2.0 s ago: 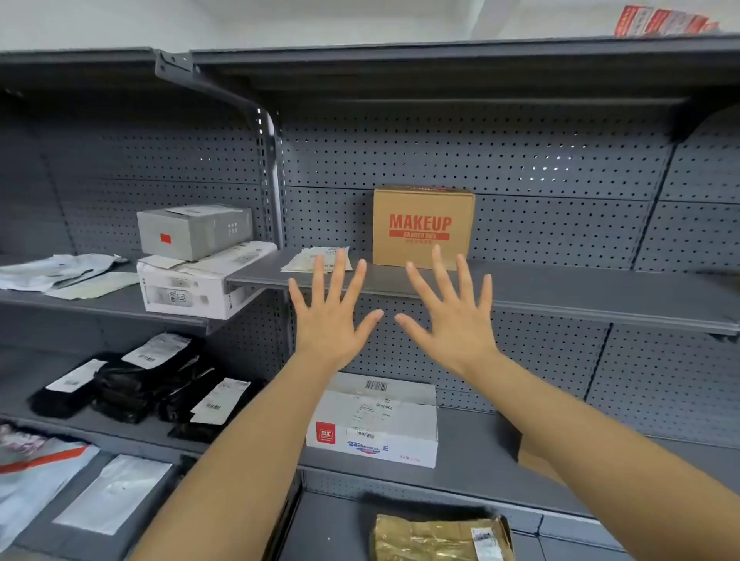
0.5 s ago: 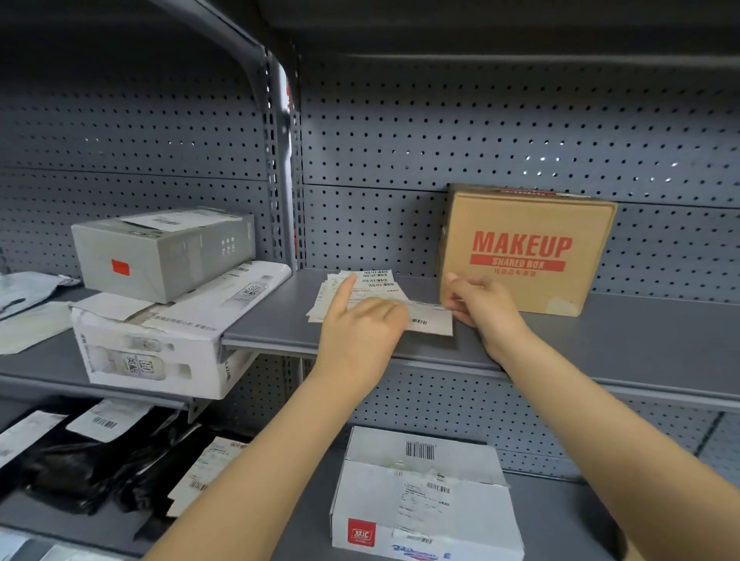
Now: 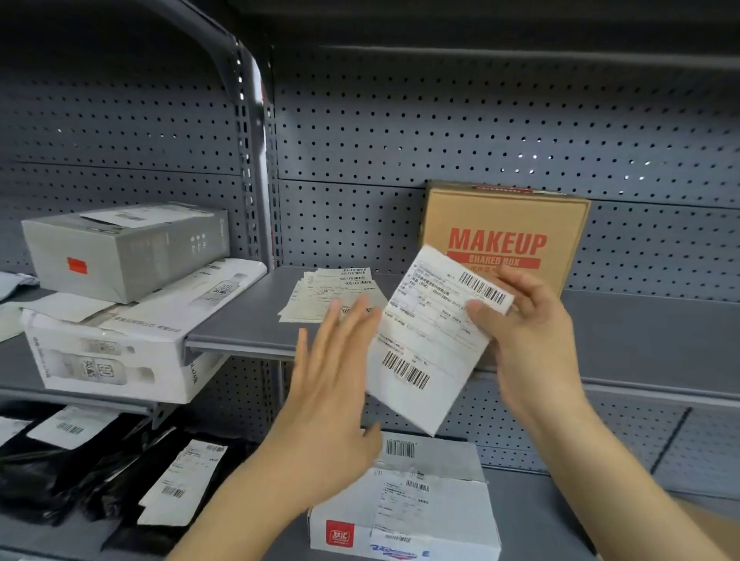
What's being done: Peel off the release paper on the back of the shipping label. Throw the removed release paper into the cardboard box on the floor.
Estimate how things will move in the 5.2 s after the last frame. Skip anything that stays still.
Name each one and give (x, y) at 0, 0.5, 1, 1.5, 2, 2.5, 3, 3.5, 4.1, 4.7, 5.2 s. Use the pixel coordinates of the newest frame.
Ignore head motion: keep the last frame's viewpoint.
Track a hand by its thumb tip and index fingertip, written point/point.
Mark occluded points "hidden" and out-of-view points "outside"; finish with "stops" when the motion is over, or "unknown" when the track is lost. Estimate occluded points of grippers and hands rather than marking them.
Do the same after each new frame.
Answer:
white shipping label with barcodes: (435, 338) (392, 401) (393, 418) (393, 425) (431, 464) (443, 438) (442, 394) (411, 370) (410, 344) (415, 345) (543, 362)
translucent white release paper: hidden hidden hidden hidden hidden hidden (465, 372) (482, 376) (539, 371) (617, 390) outside
left hand: (371, 411)/(384, 308) (392, 306)/(405, 320) (389, 316)/(388, 333) (397, 329)/(393, 343) (461, 400)/(450, 391) (446, 399)/(456, 402) (420, 375)/(437, 385) (364, 358)/(389, 351) (343, 346)/(359, 332) (342, 338)/(356, 323) (478, 358)/(498, 347)
right hand: (467, 304)/(492, 268) (469, 343)/(469, 326) (471, 356)/(466, 370) (471, 378)/(458, 397) (448, 382)/(445, 410) (455, 388)/(449, 414) (479, 385)/(458, 400) (529, 388)/(507, 371) (615, 401)/(609, 373) (712, 422)/(715, 395) outside

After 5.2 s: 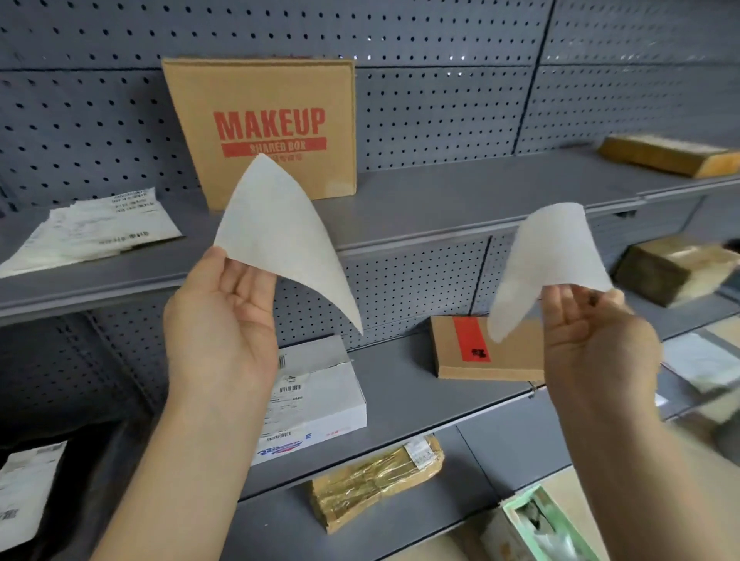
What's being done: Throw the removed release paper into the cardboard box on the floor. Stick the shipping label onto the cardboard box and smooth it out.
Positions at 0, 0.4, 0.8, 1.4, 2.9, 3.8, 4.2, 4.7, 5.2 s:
white shipping label with barcodes: (283, 231) (491, 260) (649, 325) (655, 427) (533, 487) (534, 442) (530, 412) (547, 347) (510, 269)
translucent white release paper: (548, 257) (722, 337) outside outside (576, 549) hidden hidden hidden hidden
left hand: (226, 247)/(237, 228) (444, 265)/(464, 249) (599, 319)/(624, 308) (611, 406)/(620, 399) (514, 482)/(518, 477) (517, 444)/(521, 442) (518, 413)/(522, 404) (509, 357)/(490, 339) (468, 274)/(464, 271)
right hand: (595, 290)/(590, 277) outside outside outside outside/(592, 558) (540, 476)/(551, 465) (553, 429)/(555, 427) (564, 364)/(574, 371) (547, 276)/(559, 280)

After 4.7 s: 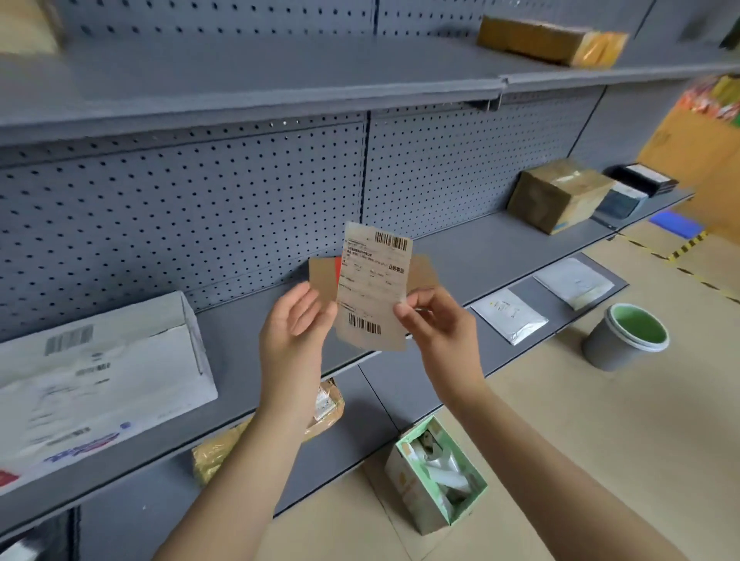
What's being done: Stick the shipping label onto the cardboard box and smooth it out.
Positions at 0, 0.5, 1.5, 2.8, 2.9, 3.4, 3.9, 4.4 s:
white shipping label with barcodes: (373, 286) (211, 138) outside outside outside outside outside outside
left hand: (331, 303)/(312, 280) (176, 172)/(156, 163) outside outside outside outside outside outside
right hand: (395, 304)/(403, 313) (309, 169)/(314, 172) outside outside outside outside outside outside

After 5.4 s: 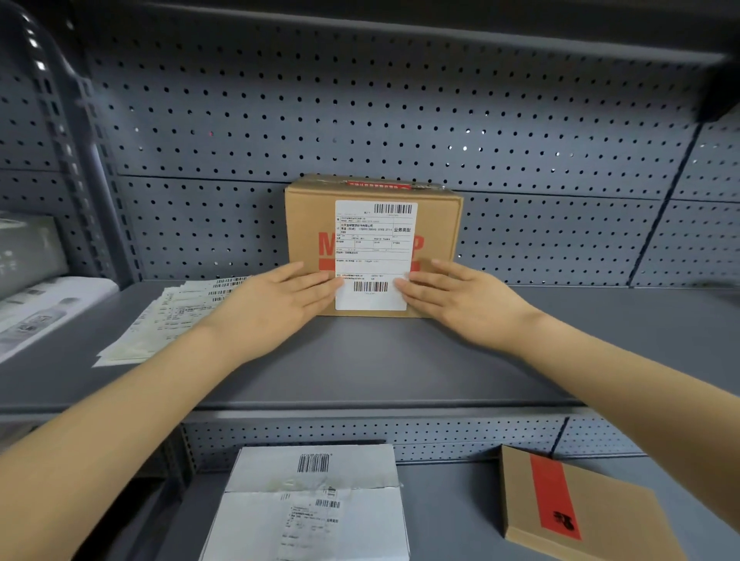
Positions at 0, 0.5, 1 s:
left hand: (299, 302)/(346, 283) (306, 316)/(348, 299) (308, 317)/(352, 298)
right hand: (444, 303)/(417, 293) (452, 324)/(418, 307) (481, 341)/(441, 319)

